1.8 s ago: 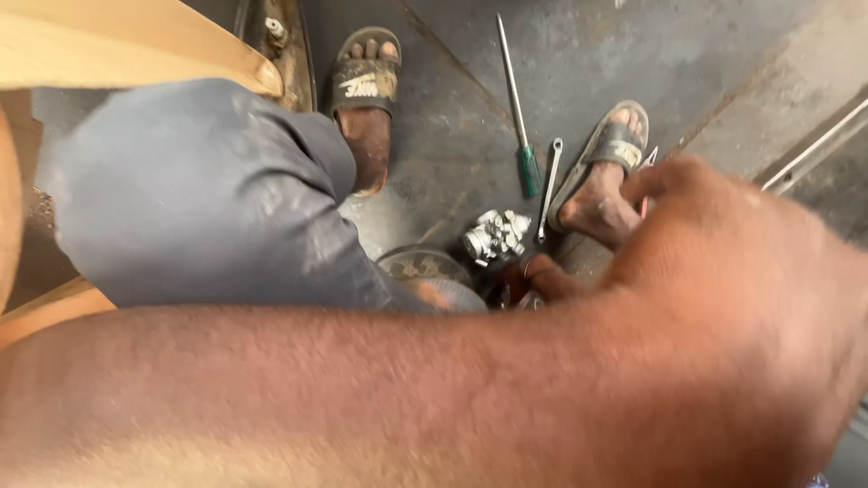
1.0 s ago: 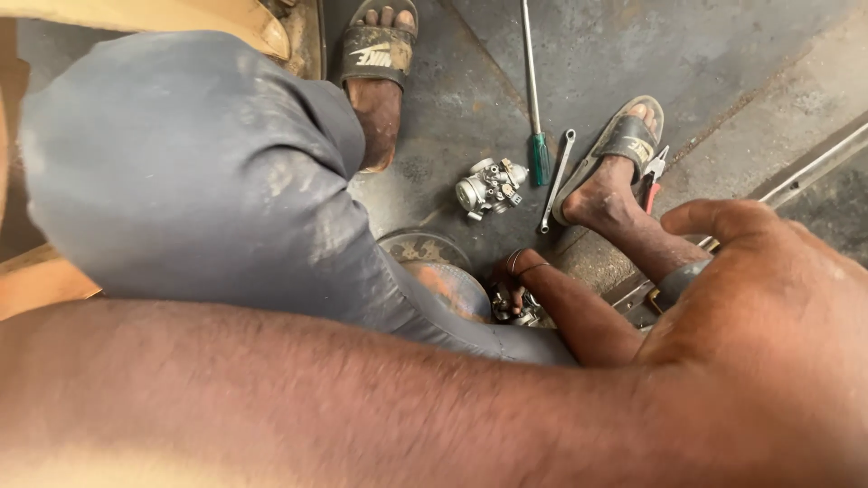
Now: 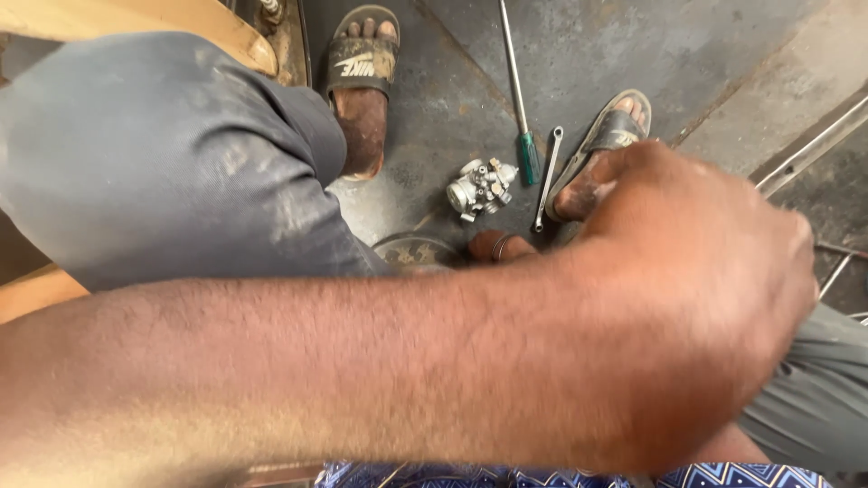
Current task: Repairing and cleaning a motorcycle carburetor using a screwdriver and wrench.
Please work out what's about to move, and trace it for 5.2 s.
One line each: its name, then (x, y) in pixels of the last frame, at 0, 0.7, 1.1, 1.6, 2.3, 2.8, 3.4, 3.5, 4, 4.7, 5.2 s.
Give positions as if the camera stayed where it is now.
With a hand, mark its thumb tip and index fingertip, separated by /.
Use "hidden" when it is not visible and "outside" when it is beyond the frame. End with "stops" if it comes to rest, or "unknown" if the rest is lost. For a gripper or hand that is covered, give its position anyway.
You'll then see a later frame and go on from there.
large carburetor with round cap: hidden hidden outside outside outside outside outside outside outside outside (857, 43)
left hand: (657, 383)/(676, 304) (783, 135)/(777, 37) outside outside outside unknown
right hand: (507, 227)/(496, 183) (620, 115)/(626, 57) (805, 51)/outside (831, 65)/outside outside outside outside outside outside outside outside/(867, 11)

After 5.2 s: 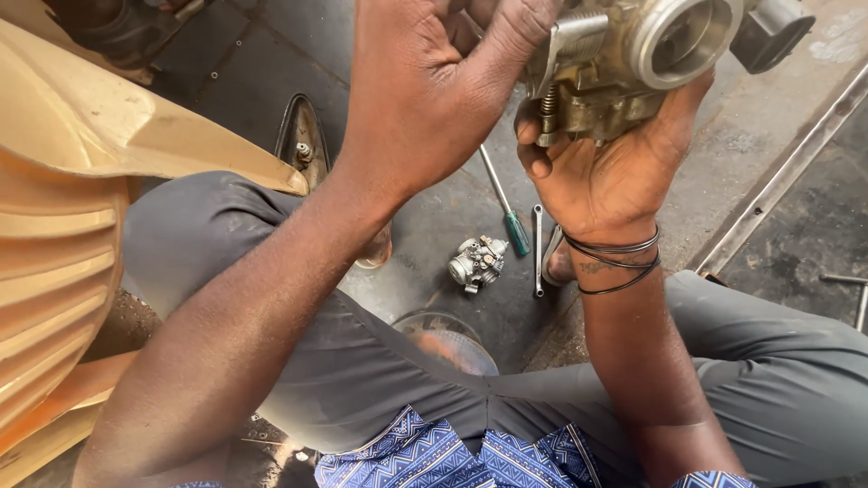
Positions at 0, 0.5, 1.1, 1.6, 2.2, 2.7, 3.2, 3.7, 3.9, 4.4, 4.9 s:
large carburetor with round cap: (651, 54) (651, 58) (649, 24) (650, 17) (653, 22) (655, 28) (619, 21) (625, 25) (612, 29) (630, 24) (640, 7)
left hand: outside/(536, 15) outside (558, 4)/outside (576, 26)/(551, 18) (575, 31)/(547, 15) (581, 33)/(547, 25) (514, 2)/outside (505, 6)/outside outside outside outside
right hand: (721, 57)/(588, 41) (722, 64)/(591, 47) (701, 86)/(578, 49) (699, 92)/(582, 46) (694, 92)/(590, 48) (693, 97)/(586, 51) (679, 107)/(578, 48) (654, 150)/(681, 61) (652, 158)/(674, 68) (673, 156)/(709, 28) (690, 93)/(575, 40)

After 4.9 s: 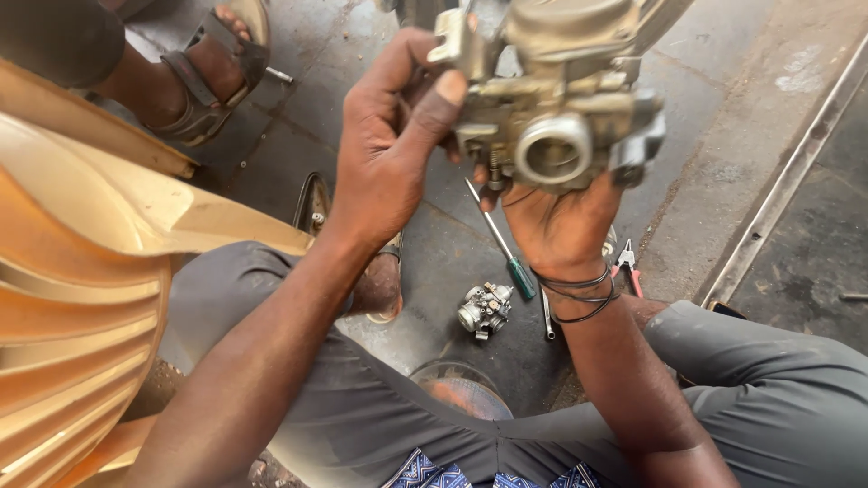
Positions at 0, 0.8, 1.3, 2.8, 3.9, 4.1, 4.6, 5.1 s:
large carburetor with round cap: (563, 92) (583, 91) (575, 97) (603, 95) (539, 111) (538, 113) (546, 109) (533, 110)
small metal cable bracket: (456, 41) (502, 40) (499, 48) (545, 59) (461, 111) (459, 115) (468, 113) (457, 118)
left hand: (453, 78)/(466, 84) (501, 109)/(490, 95) (477, 96)/(473, 116) (501, 113)/(491, 90) (456, 82)/(448, 82) (449, 71)/(437, 87) (460, 78)/(461, 93) (444, 64)/(450, 110)
right hand: (622, 150)/(527, 116) (635, 140)/(548, 119) (624, 143)/(529, 120) (637, 143)/(537, 116) (606, 141)/(503, 123) (601, 142)/(500, 121) (609, 139)/(507, 121) (594, 138)/(493, 126)

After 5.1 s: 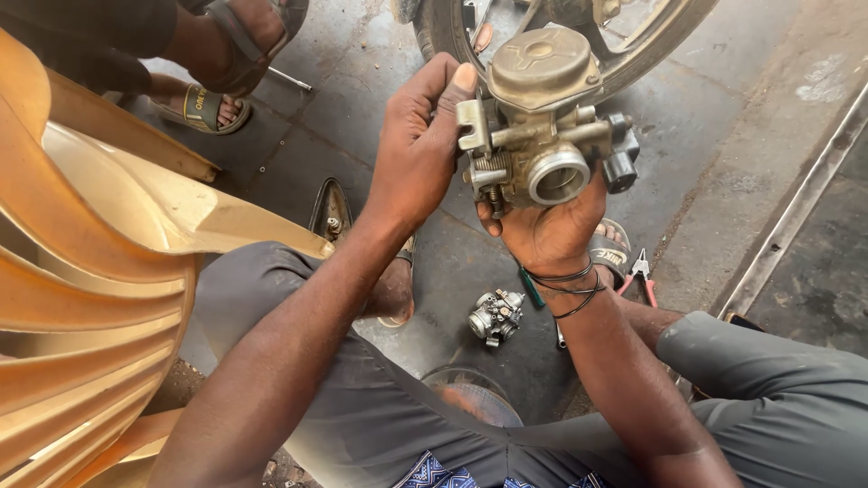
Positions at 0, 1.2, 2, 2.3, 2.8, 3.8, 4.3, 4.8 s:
large carburetor with round cap: (549, 119) (542, 117) (538, 122) (535, 129) (532, 128) (535, 124) (534, 126) (530, 130)
small metal cable bracket: (473, 126) (405, 136) (411, 140) (417, 145) (428, 139) (421, 138) (421, 144) (427, 145)
left hand: (462, 73)/(467, 118) (444, 81)/(474, 104) (447, 74)/(472, 126) (449, 72)/(471, 123) (448, 77)/(482, 116) (442, 80)/(482, 113) stops
right hand: (609, 147)/(508, 134) (609, 151)/(511, 137) (596, 148)/(504, 138) (598, 153)/(502, 139) (596, 154)/(505, 137) stops

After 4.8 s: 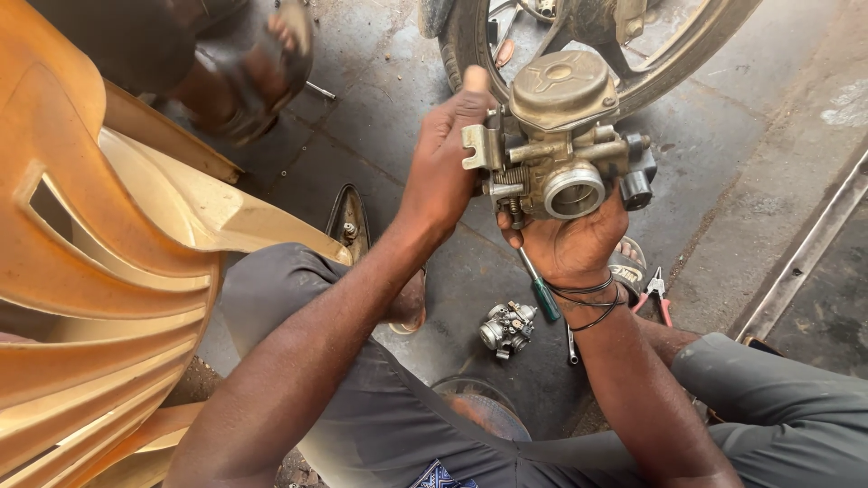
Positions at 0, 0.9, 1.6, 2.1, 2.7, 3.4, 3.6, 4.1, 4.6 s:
large carburetor with round cap: (564, 138) (613, 153) (598, 205) (577, 198) (550, 142) (522, 159) (503, 162) (495, 177) (485, 147)
green-handled screwdriver: (534, 278) (534, 278) (534, 278) (534, 278) (534, 278) (534, 278) (534, 278) (533, 290) (506, 245)
small metal cable bracket: (481, 146) (518, 193) (507, 302) (493, 284) stops
left hand: (479, 86)/(511, 133) (507, 119)/(496, 162) (503, 294)/(500, 297) (501, 230)/(506, 226) (571, 169)/(552, 79) (535, 200)/(503, 86) (519, 204)/(499, 86) (496, 250)/(492, 71) (521, 184)/(489, 82)
right hand: (623, 163)/(534, 152) (661, 154)/(571, 146) (648, 195)/(574, 193) (654, 196)/(573, 188) (631, 188)/(579, 140) (506, 231)/(637, 107) (538, 225)/(655, 74) (525, 305)/(536, 285) (512, 263)/(516, 244)

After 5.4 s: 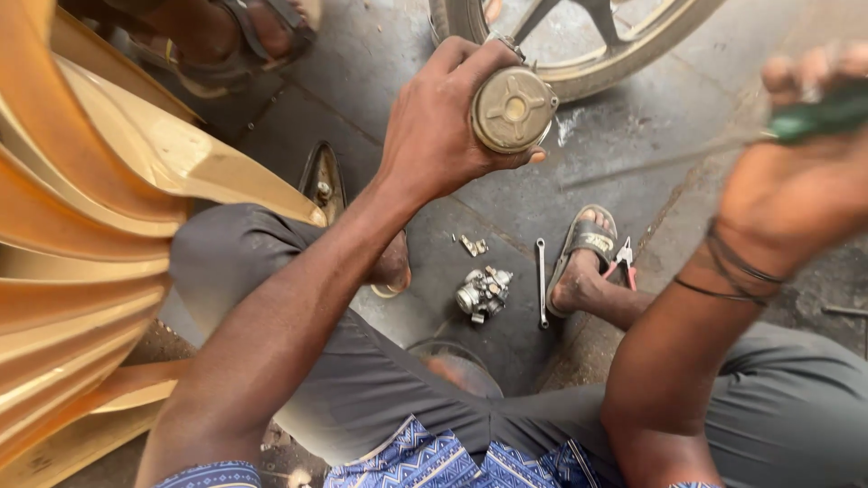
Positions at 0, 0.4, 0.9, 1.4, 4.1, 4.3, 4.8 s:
large carburetor with round cap: (514, 106) (520, 157) (524, 163) (521, 168) (540, 137) (523, 106) (552, 103)
green-handled screwdriver: (726, 144) (713, 196) (704, 233) (707, 233) hidden hidden (706, 165)
left hand: (537, 154)/(514, 64) (525, 201)/(530, 123) (526, 206)/(531, 134) (523, 207)/(528, 137) (555, 161)/(545, 101) (547, 129)/(519, 68) (560, 129)/(541, 52)

